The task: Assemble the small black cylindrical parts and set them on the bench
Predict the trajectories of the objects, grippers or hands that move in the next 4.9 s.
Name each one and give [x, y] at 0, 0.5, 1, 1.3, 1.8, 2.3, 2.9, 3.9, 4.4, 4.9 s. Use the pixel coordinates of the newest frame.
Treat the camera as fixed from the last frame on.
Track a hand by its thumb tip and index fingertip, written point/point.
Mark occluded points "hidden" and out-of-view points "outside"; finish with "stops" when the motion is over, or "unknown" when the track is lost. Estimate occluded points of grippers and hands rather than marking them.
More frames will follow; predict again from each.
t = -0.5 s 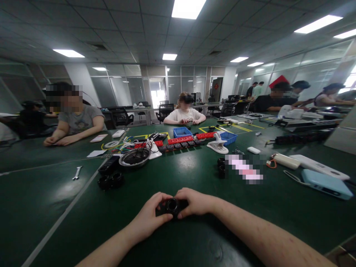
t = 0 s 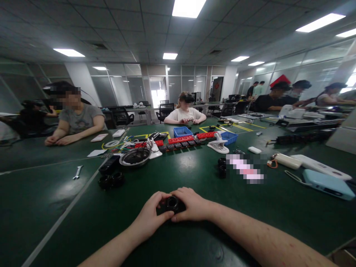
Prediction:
left hand: [171, 212]/[173, 200] [175, 217]/[175, 206] [173, 213]/[176, 199] [172, 207]/[171, 197] [173, 216]/[176, 199] [170, 208]/[172, 192] [171, 209]/[173, 196] [172, 212]/[174, 198] [171, 210]/[175, 195] [172, 209]/[173, 197]
right hand: [172, 223]/[171, 201] [177, 226]/[177, 208] [181, 221]/[178, 208] [169, 217]/[177, 202] [180, 221]/[179, 207] [175, 223]/[173, 203] [171, 226]/[174, 200] [173, 220]/[175, 203] [179, 218]/[176, 206] [171, 223]/[172, 200]

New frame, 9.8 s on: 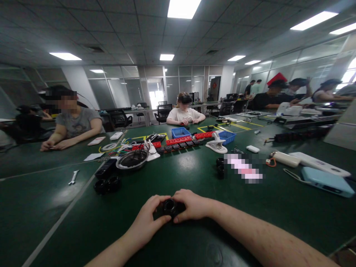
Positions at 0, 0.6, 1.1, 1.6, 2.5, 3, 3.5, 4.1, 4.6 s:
black cylindrical part: [170, 206] [169, 206] [169, 208] [170, 208] [163, 206] [96, 207] [92, 202] stops
black rounded housing piece: [180, 208] [177, 210] [176, 211] [178, 208] [181, 191] [177, 194] [177, 196] [143, 209] hidden
left hand: [168, 215]/[171, 199] [168, 215]/[170, 199] [171, 216]/[171, 203] [171, 217]/[172, 201] [169, 213]/[164, 203] [103, 210]/[96, 208] [99, 203]/[94, 203] [148, 221]/[147, 197] [116, 224]/[123, 208]
right hand: [174, 225]/[172, 208] [169, 227]/[169, 204] [165, 232]/[174, 207] [170, 227]/[174, 207] [178, 196]/[173, 182] [176, 203]/[174, 179] [174, 202]/[174, 182] [172, 205]/[171, 197] [174, 208]/[173, 201]

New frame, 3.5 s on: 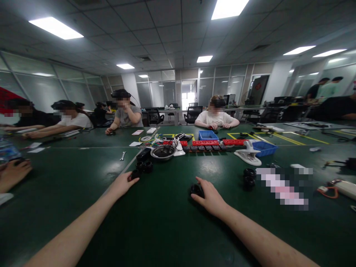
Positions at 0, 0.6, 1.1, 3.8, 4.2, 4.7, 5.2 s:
black rounded housing piece: [196, 191] [168, 192] hidden hidden hidden hidden hidden
black cylindrical part: [250, 174] [250, 174] [250, 174] [230, 162] [209, 168] [215, 173] [205, 180]
left hand: [139, 178]/[135, 177] [171, 201]/[172, 184] [149, 195]/[154, 185] [197, 188]/[193, 174] [197, 189]/[191, 175] [197, 191]/[193, 179] [192, 183]/[191, 175]
right hand: [193, 195]/[196, 178] [191, 196]/[191, 191] [193, 200]/[192, 194] [225, 158]/[227, 156] [205, 171]/[206, 166] [213, 176]/[212, 170] [203, 184]/[201, 177]

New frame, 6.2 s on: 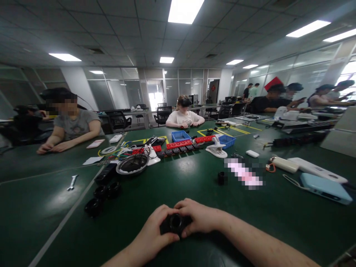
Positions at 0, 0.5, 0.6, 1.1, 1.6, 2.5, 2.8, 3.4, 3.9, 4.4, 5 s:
black cylindrical part: [176, 222] [173, 214] [173, 217] [172, 213] [174, 216] [174, 215] [175, 218] [172, 214] [165, 205] [163, 213] [166, 217]
left hand: [178, 236]/[181, 216] [175, 223]/[176, 207] [174, 227]/[178, 209] [174, 220]/[174, 202] [177, 225]/[174, 212] [176, 224]/[176, 208] [177, 228]/[179, 210] [175, 221]/[175, 208] [169, 213]/[166, 201] [168, 222]/[164, 206] [170, 228]/[168, 208]
right hand: [182, 238]/[174, 222] [175, 235]/[172, 212] [180, 235]/[174, 216] [170, 235]/[174, 209] [174, 237]/[180, 217] [173, 235]/[173, 210] [179, 237]/[174, 217] [176, 230]/[168, 208] [165, 219]/[169, 202] [166, 227]/[170, 214] [172, 232]/[170, 218]

